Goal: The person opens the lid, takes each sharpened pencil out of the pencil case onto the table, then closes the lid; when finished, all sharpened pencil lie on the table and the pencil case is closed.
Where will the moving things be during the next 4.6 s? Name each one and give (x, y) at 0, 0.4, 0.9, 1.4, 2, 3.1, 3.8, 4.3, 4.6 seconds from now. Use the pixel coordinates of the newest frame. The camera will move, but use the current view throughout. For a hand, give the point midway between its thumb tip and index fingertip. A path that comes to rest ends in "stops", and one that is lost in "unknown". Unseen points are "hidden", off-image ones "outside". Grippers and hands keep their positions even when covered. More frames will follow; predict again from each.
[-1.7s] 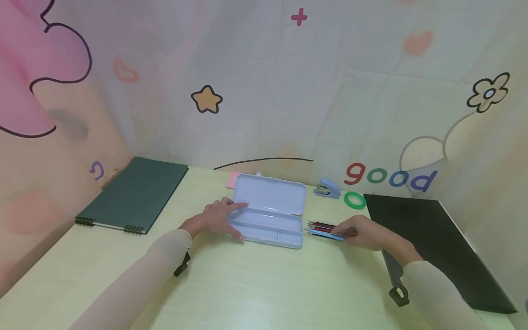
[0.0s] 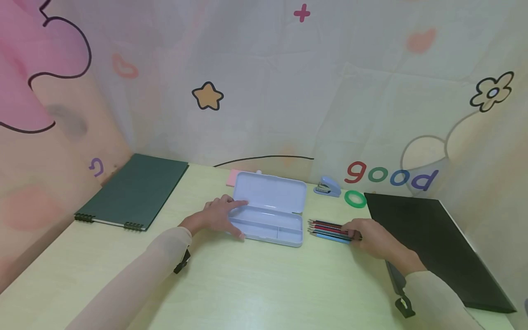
red striped pencil: hidden hidden hidden hidden hidden (264, 221) (272, 220) (286, 224) (296, 226)
right hand: (344, 232) (343, 231) (322, 217) (286, 214) (264, 221) (265, 219) (273, 217) (282, 222) (291, 222)

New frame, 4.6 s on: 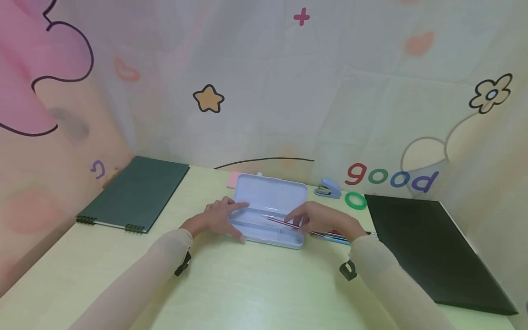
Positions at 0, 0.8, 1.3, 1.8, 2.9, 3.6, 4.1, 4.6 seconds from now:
red striped pencil: (297, 227) (337, 241) (347, 246) (346, 259) (347, 250) stops
right hand: (292, 224) (324, 235) (337, 241) (342, 247) (342, 243) (340, 237) (337, 229) (314, 197)

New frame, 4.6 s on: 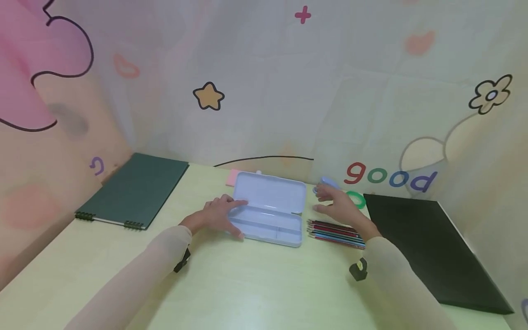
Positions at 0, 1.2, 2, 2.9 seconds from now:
lavender pencil case: (267, 211) (265, 218) (266, 223) (262, 224)
left hand: (250, 215) (246, 215) (262, 223) unknown
right hand: (313, 196) (296, 201) (288, 220) (284, 225)

